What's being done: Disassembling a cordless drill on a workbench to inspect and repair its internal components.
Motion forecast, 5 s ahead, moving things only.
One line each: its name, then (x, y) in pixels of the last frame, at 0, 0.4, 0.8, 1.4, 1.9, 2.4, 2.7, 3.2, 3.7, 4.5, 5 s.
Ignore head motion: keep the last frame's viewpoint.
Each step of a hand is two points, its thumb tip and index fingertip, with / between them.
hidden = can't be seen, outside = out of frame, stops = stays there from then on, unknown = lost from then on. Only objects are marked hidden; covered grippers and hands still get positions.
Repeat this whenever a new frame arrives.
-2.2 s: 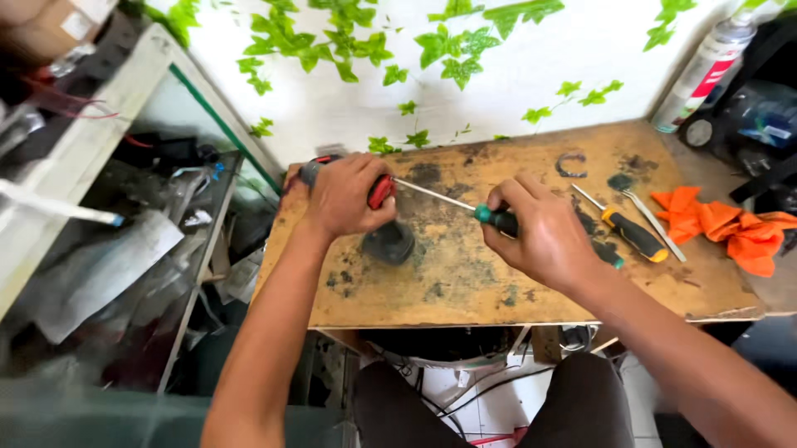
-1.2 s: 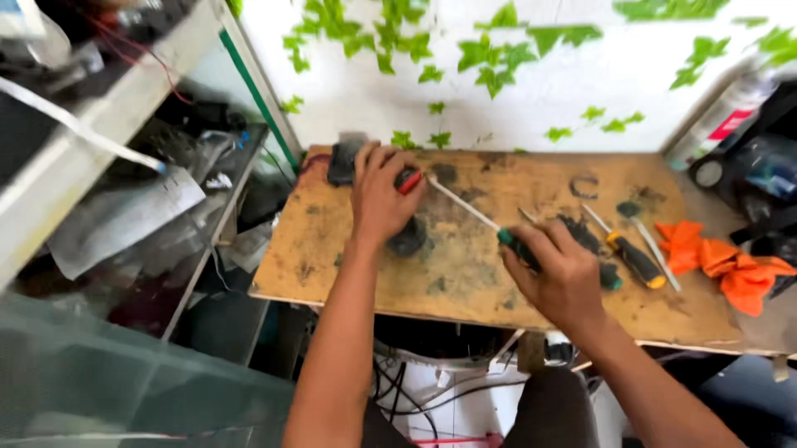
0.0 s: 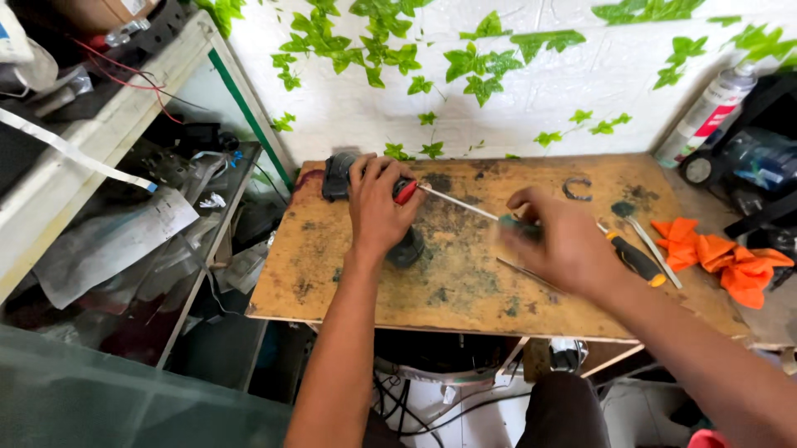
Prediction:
long green-handled screwdriver: (503, 221) (500, 221) (501, 224) (501, 228) (503, 224) (501, 221) (500, 228) (504, 216) (499, 216) (549, 239) (602, 236)
left hand: (423, 190)/(409, 180) (419, 190)/(410, 181) (422, 190)/(411, 180) (425, 190)/(414, 182) (421, 188)/(410, 183) (425, 205)/(411, 180) (421, 216)/(410, 178) (408, 226)/(410, 181) (407, 229)/(403, 181) (405, 151)/(385, 191) (402, 147)/(412, 180)
right hand: (515, 216)/(512, 216) (497, 226)/(511, 229) (498, 231)/(512, 221) (495, 220)/(508, 222) (499, 225)/(511, 236) (499, 229)/(507, 219) (497, 239)/(508, 226) (500, 244)/(512, 207) (503, 225)/(500, 213) (531, 253)/(548, 237) (588, 251)/(604, 226)

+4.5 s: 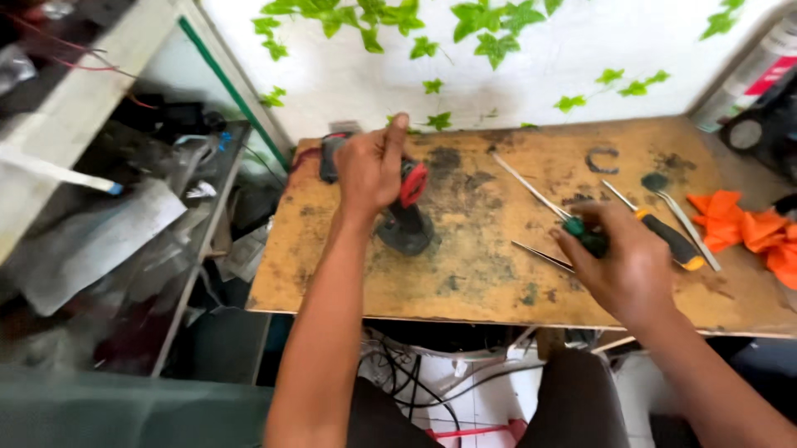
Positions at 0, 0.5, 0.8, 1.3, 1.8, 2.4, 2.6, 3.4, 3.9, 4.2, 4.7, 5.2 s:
long green-handled screwdriver: (569, 223) (629, 216) (663, 232) (664, 235) (650, 253) (623, 266) (627, 267) (624, 275) (626, 274) (626, 274) (633, 276) (632, 281)
left hand: (401, 128)/(381, 174) (398, 123)/(412, 160) (397, 129)/(417, 146) (511, 212)/(520, 205) (555, 199)/(562, 191) (526, 202)/(525, 191) (510, 208)/(505, 193) (500, 227)/(493, 203) (500, 227)/(494, 198) (498, 226)/(495, 196) (504, 232)/(500, 204) (513, 234)/(511, 208)
right hand: (548, 239)/(567, 220) (612, 233)/(631, 205) (658, 247)/(667, 232) (659, 253)/(665, 235) (645, 267)/(654, 248) (619, 279)/(622, 257) (623, 279)/(625, 259) (625, 289)/(621, 270) (627, 295)/(622, 274) (629, 296)/(622, 272) (644, 294)/(630, 277) (637, 311)/(628, 273)

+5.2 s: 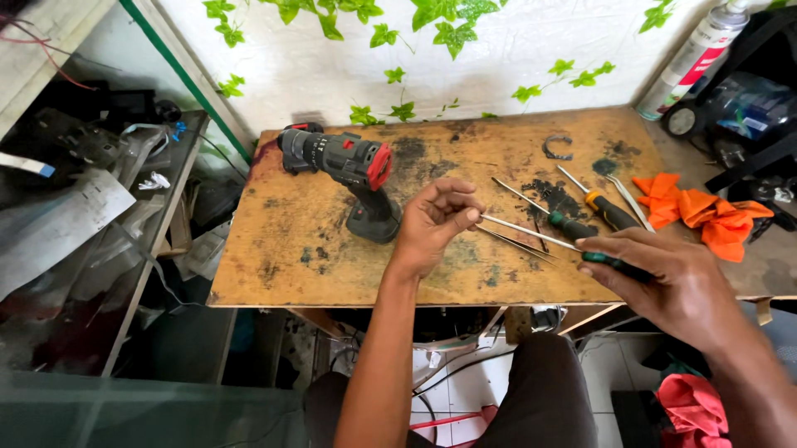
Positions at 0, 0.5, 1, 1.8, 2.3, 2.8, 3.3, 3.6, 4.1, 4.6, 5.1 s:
long green-handled screwdriver: (583, 253) (576, 254) (540, 237) (480, 204) (471, 199) (481, 203) (482, 199) (482, 199) (480, 197) (469, 198) (473, 203)
left hand: (473, 215)/(471, 189) (482, 214)/(474, 173) (390, 180)/(324, 119) (385, 169)/(372, 145) (387, 174)/(371, 146) (383, 165)/(369, 144) (387, 168)/(374, 143) (388, 170)/(372, 144) (394, 181)/(375, 139) stops
right hand: (587, 281)/(578, 246) (575, 276)/(576, 249) (541, 258)/(543, 230) (483, 224)/(479, 202) (472, 213)/(468, 195) (478, 224)/(500, 195) (481, 216)/(502, 190) (492, 194)/(501, 224) (472, 224)/(499, 191) (459, 210)/(486, 204) (461, 205)/(483, 181)

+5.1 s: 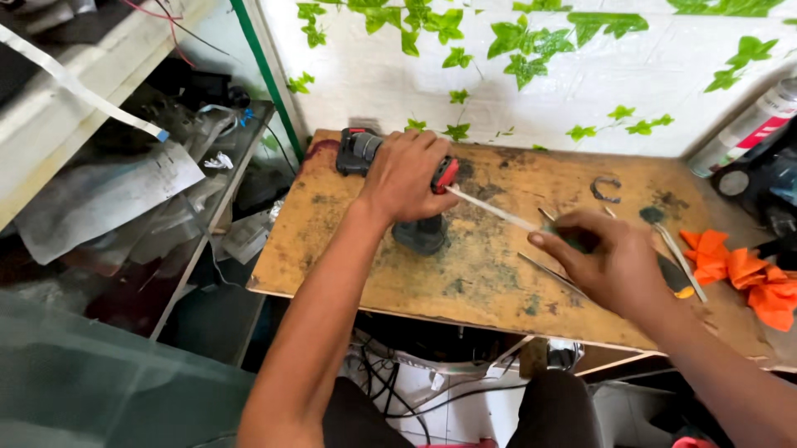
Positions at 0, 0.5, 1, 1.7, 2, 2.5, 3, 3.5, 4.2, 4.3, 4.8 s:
grey and red cordless drill: (425, 198) (426, 197) (428, 203) (429, 204) (429, 204) (432, 203) (432, 189) (422, 185) (435, 214) (437, 217) (427, 237)
long green-handled screwdriver: (545, 231) (542, 230) (550, 225) (538, 242) (546, 232) (545, 239) (558, 254) (540, 304) (513, 224) (504, 218) (490, 234)
left hand: (458, 198)/(446, 150) (458, 199)/(446, 158) (448, 135)/(424, 168) (449, 130)/(424, 164) (447, 136)/(425, 170) (449, 137)/(426, 169) (423, 156)/(407, 115) (386, 168)/(424, 172) (397, 198)/(442, 195) (394, 208)/(436, 195) (373, 169)/(407, 182)
right hand: (534, 232)/(560, 212) (537, 241)/(542, 250) (545, 236)/(547, 234) (537, 245)/(552, 238) (537, 252)/(547, 241) (557, 251)/(534, 245) (545, 273)/(543, 257) (537, 313)/(543, 298) (433, 275)/(490, 214) (429, 258)/(480, 214) (432, 272)/(466, 232)

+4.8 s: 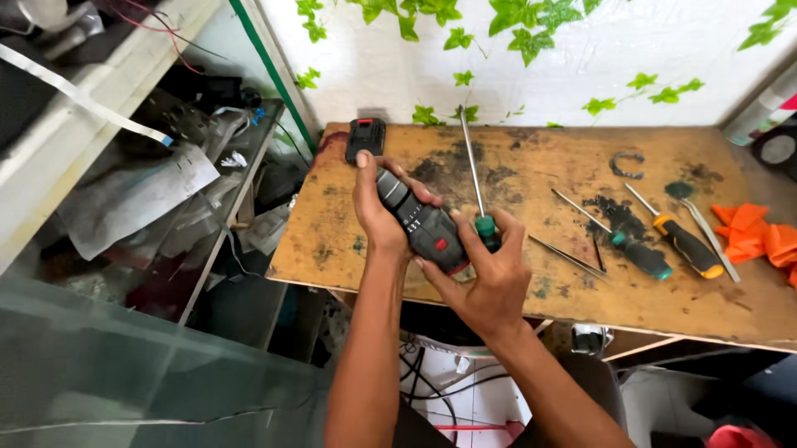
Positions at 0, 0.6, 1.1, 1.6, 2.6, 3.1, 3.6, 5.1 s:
grey and red cordless drill: (421, 224) (430, 225) (424, 210) (420, 213) (437, 232) (442, 224) (495, 246) (428, 182)
long green-handled screwdriver: (482, 219) (482, 216) (484, 213) (480, 218) (489, 247) (495, 257) (512, 217) (623, 255)
right hand: (426, 258)/(457, 217) (432, 254)/(459, 216) (421, 258)/(461, 206) (422, 257)/(455, 212) (443, 288)/(466, 245) (487, 256)/(475, 233) (565, 238)/(512, 216) (608, 274)/(622, 251)

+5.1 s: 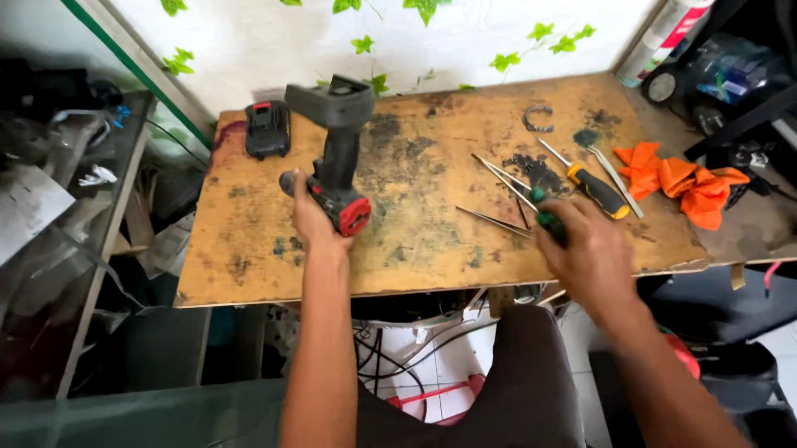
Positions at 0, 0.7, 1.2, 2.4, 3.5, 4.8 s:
grey and red cordless drill: (337, 168) (346, 171) (319, 188) (350, 199) (360, 196) (359, 199)
long green-handled screwdriver: (540, 214) (545, 228) (461, 221) (458, 249) (461, 239) (466, 243)
left hand: (304, 172)/(322, 179) (311, 171)/(326, 184) (322, 192)/(347, 188) (341, 190)/(366, 191) (346, 187)/(374, 189) (346, 190)/(373, 188)
right hand: (530, 235)/(539, 211) (547, 244)/(547, 227) (459, 231)/(457, 216) (462, 259)/(456, 245) (465, 253)/(456, 238) (467, 255)/(462, 243)

